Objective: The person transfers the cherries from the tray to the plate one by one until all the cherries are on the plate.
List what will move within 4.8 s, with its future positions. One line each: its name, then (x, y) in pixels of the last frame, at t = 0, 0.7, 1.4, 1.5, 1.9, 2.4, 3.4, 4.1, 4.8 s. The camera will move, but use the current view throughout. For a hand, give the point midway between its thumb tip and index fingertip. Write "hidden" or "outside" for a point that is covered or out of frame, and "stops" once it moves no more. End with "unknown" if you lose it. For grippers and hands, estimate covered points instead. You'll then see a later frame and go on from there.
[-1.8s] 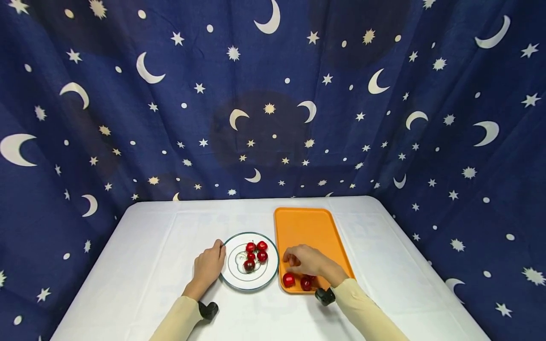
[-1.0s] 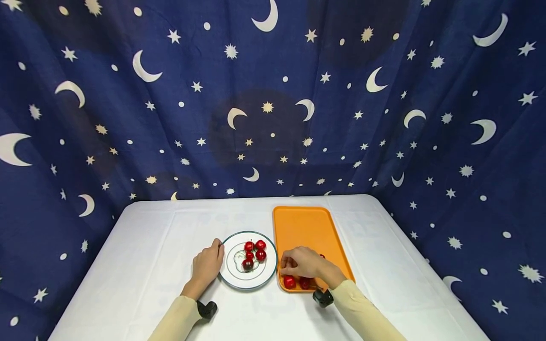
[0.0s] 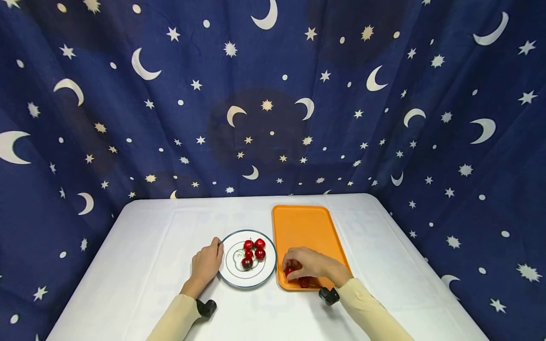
large bright red cherry: (290, 272) (285, 254) (271, 243) (268, 246) (263, 257) (263, 263) stops
right hand: (294, 276) (288, 258) (276, 246) (273, 248) (269, 261) (269, 266) (290, 252) (321, 255) (327, 257)

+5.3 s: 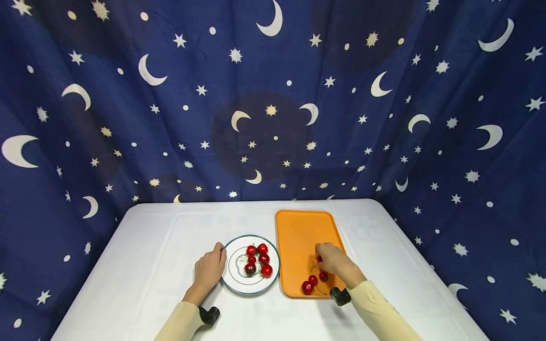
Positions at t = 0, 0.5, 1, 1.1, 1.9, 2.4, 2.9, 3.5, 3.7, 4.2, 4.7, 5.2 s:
small red cherry: (319, 258) (309, 247) (292, 244) (288, 245) (274, 249) (270, 255) (269, 260) stops
right hand: (328, 264) (315, 250) (297, 246) (293, 247) (279, 252) (277, 257) (282, 254) (304, 262) (310, 266) (317, 272) (320, 271) (321, 259)

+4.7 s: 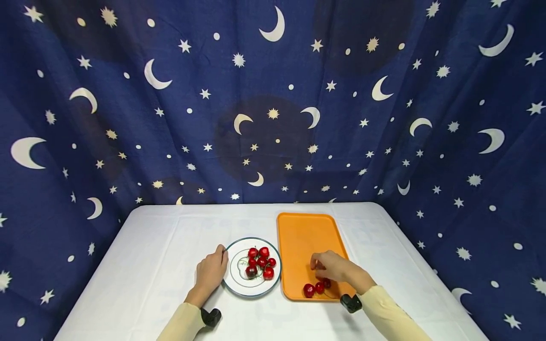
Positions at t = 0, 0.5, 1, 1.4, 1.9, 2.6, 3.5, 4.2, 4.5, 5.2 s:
small dark red cherry: (326, 282) (320, 272) (298, 255) (276, 254) (269, 263) (246, 281) stops
right hand: (321, 274) (323, 261) (308, 247) (290, 247) (274, 256) (273, 265) (309, 271) (326, 286) (332, 288) (343, 290)

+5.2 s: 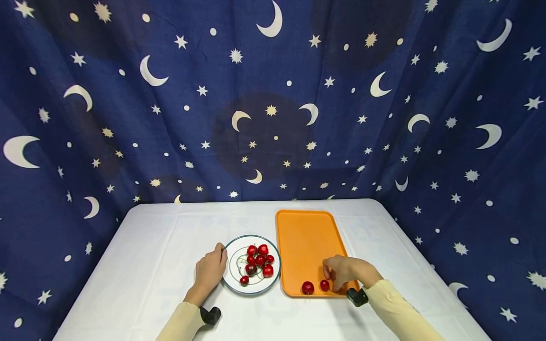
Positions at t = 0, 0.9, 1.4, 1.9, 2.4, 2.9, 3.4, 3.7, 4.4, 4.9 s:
small red cherry: (324, 284) (320, 278) (317, 270) (312, 268) (303, 255) (289, 250) (277, 255) (275, 256) stops
right hand: (342, 287) (330, 282) (325, 274) (322, 265) (312, 252) (301, 248) (291, 251) (289, 254) (292, 255) (308, 273)

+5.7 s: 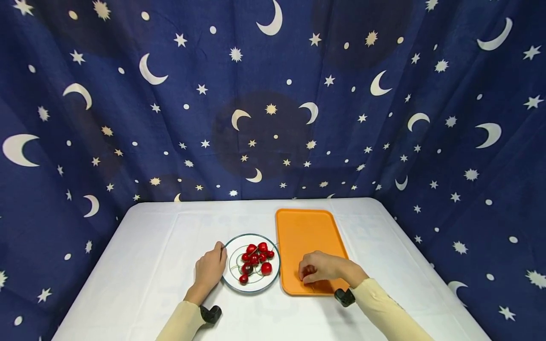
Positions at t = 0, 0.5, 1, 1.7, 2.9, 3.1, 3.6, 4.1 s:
large dark red cherry: (308, 271) (305, 267) (302, 257) (296, 248) (268, 262) (264, 264) (257, 269) (260, 270)
right hand: (311, 283) (310, 274) (306, 262) (299, 253) (275, 258) (271, 259) (265, 265) (269, 265)

